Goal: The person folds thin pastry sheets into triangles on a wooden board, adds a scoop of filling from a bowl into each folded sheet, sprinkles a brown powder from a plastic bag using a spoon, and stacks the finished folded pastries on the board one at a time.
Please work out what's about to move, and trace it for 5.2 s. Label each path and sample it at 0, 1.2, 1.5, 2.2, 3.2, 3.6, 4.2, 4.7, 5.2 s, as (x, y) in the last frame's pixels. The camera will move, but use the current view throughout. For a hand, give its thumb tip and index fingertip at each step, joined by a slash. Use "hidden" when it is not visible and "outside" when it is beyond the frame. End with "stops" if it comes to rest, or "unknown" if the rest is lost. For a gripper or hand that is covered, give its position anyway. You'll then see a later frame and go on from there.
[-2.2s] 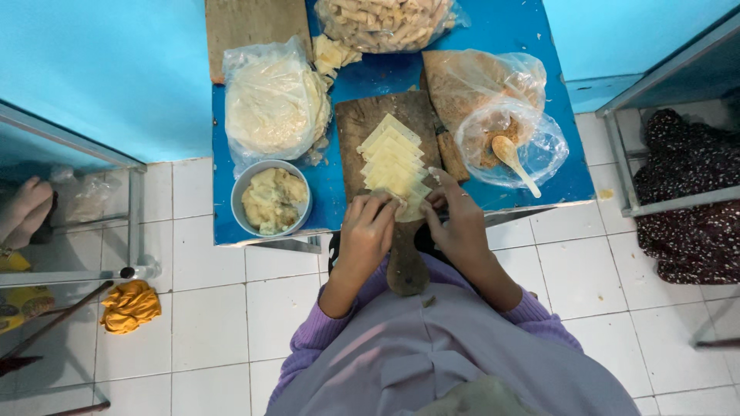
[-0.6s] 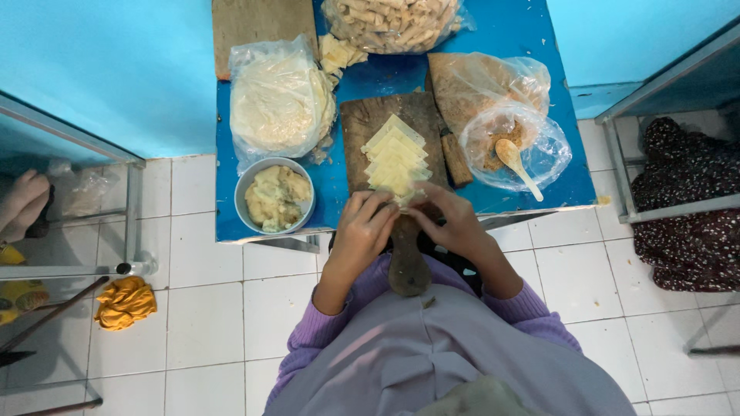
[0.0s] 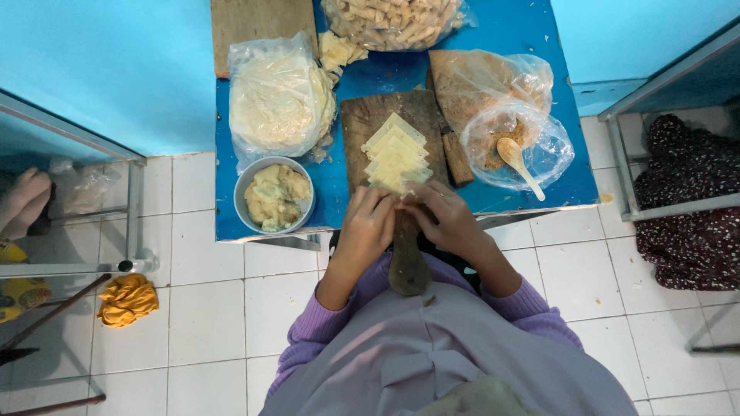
thin yellow pastry sheet: (404, 196) (399, 183) (395, 175) (400, 165) (402, 207) (404, 213) (402, 226) (418, 200) hidden
left hand: (395, 209)/(395, 199) (393, 198)/(392, 190) (388, 183)/(387, 173) (405, 187)/(390, 158) (405, 214)/(392, 180) (409, 217)/(390, 199) (408, 232)/(383, 209) (402, 228)/(379, 213) (386, 221)/(376, 209)
right hand: (410, 209)/(408, 186) (411, 191)/(402, 168) (407, 192)/(402, 173) (425, 177)/(436, 136) (421, 208)/(415, 161) (415, 224)/(433, 171) (412, 230)/(427, 234) (438, 199)/(476, 156) (459, 6)/outside

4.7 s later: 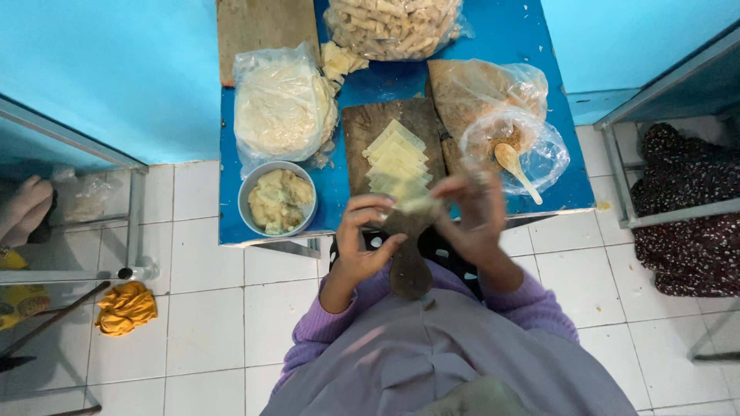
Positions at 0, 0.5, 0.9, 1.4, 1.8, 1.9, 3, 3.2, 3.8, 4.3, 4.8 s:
cream plastic spoon: (516, 169) (516, 169) (516, 169) (516, 169) (516, 169) (516, 169) (511, 164) (516, 163) (523, 165) (434, 188) (428, 194)
left hand: (403, 233)/(380, 217) (386, 226)/(377, 213) (373, 232)/(391, 207) (374, 230)/(394, 199) (393, 207)/(390, 187) (394, 206)/(390, 187) (390, 205)/(379, 190) (390, 204)/(376, 190) (387, 199)/(368, 194) (387, 199)/(377, 196) (387, 193)/(379, 192)
right hand: (438, 204)/(475, 161) (457, 18)/outside (412, 188)/(420, 142) (416, 222)/(422, 180) (432, 188)/(422, 156) (429, 191)/(417, 159) (519, 183)/(541, 158) (533, 173)/(549, 153) (550, 167)/(569, 154) (465, 186)/(479, 170) (459, 204)/(466, 201)

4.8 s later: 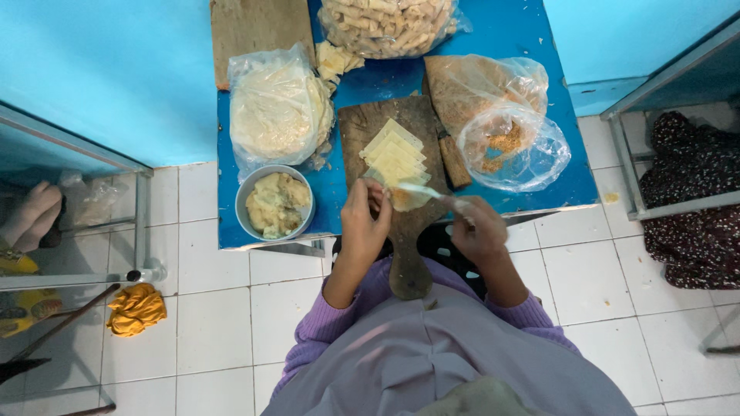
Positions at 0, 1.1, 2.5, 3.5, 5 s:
cream plastic spoon: (428, 193) (512, 162) stops
thin yellow pastry sheet: (401, 194) (409, 194) (403, 196) (399, 191) (393, 165)
left hand: (387, 192)/(379, 191) (396, 200)/(398, 192) (399, 208)/(398, 195) (393, 202)/(395, 190) (390, 177)/(386, 151)
right hand: (460, 201)/(467, 199) (429, 193)/(438, 159) (415, 199)/(415, 170) (411, 194)/(406, 167) (405, 177)/(400, 151)

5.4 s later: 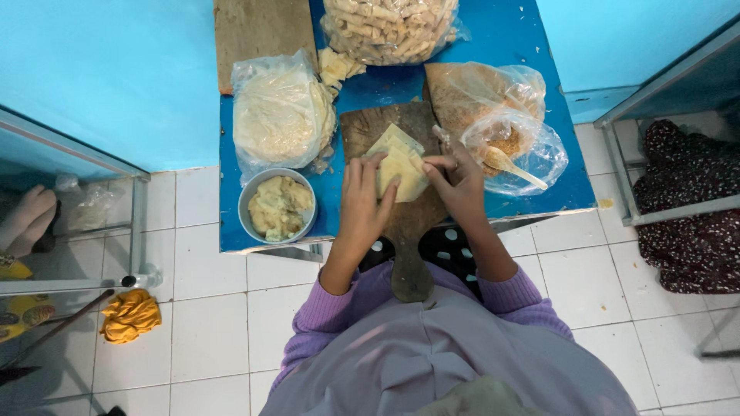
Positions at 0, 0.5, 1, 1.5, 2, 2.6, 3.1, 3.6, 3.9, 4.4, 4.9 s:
cream plastic spoon: (510, 168) (510, 168) (510, 168) (510, 168) (504, 167) (504, 156) (517, 162) (418, 183) (419, 180) (425, 180) (515, 164)
thin yellow pastry sheet: (401, 162) (409, 187) hidden hidden hidden hidden hidden hidden hidden hidden hidden
left hand: (396, 182)/(384, 152) (406, 194)/(376, 155) (390, 193)/(370, 166) (389, 192)/(377, 177) (380, 197)/(364, 185) (374, 190)/(365, 185) (373, 190)/(366, 182) (376, 187)/(368, 177) (378, 188)/(371, 178) (380, 187)/(374, 178) (385, 193)/(388, 183)
right hand: (423, 166)/(437, 133) (415, 196)/(409, 148) (476, 1)/outside (529, 145)/(545, 115) (521, 181)/(537, 161) (520, 160)/(532, 146) (545, 166)/(562, 154) (449, 184)/(456, 171) (447, 185)/(456, 177) (454, 180)/(465, 170) (545, 167)/(560, 152)

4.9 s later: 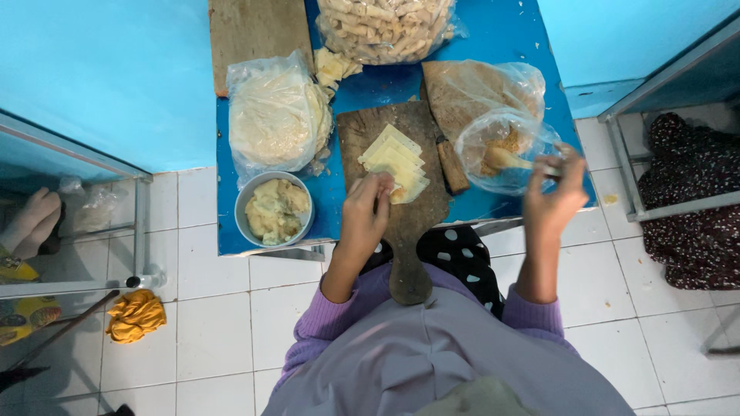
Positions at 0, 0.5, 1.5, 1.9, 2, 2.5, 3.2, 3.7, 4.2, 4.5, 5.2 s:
thin yellow pastry sheet: (404, 188) (405, 188) (399, 190) (398, 190) (398, 188) (396, 182) (395, 171) (391, 168) (385, 160) (397, 151) hidden
left hand: (384, 193)/(387, 183) (392, 195)/(394, 187) (395, 207)/(395, 192) (392, 198)/(394, 189) (392, 192)/(392, 183) (391, 194)/(391, 186) (389, 177)/(388, 174) (387, 179)/(386, 172) (377, 163)/(367, 136) (392, 169)/(373, 137) (432, 198)/(410, 149)
right hand: (546, 165)/(561, 150) (419, 191)/(423, 167) (408, 201)/(403, 178) (404, 196)/(406, 168) (404, 192)/(404, 163) (403, 193)/(399, 164) (403, 182)/(394, 156) (398, 176)/(389, 152) (396, 165)/(394, 142) (415, 158)/(420, 119) unknown

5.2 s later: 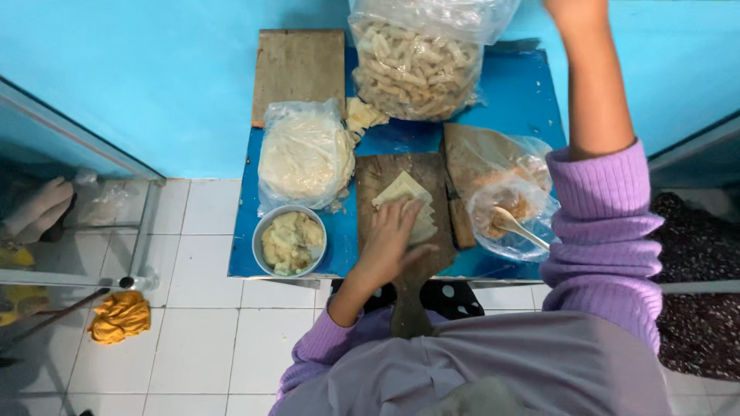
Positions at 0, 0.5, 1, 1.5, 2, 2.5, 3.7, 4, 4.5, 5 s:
left hand: (436, 247)/(421, 199) (439, 255)/(426, 207) (438, 254)/(424, 211) (435, 252)/(422, 211) (433, 250)/(422, 210) (431, 249)/(420, 210) (430, 249)/(420, 211) (426, 249)/(416, 211) stops

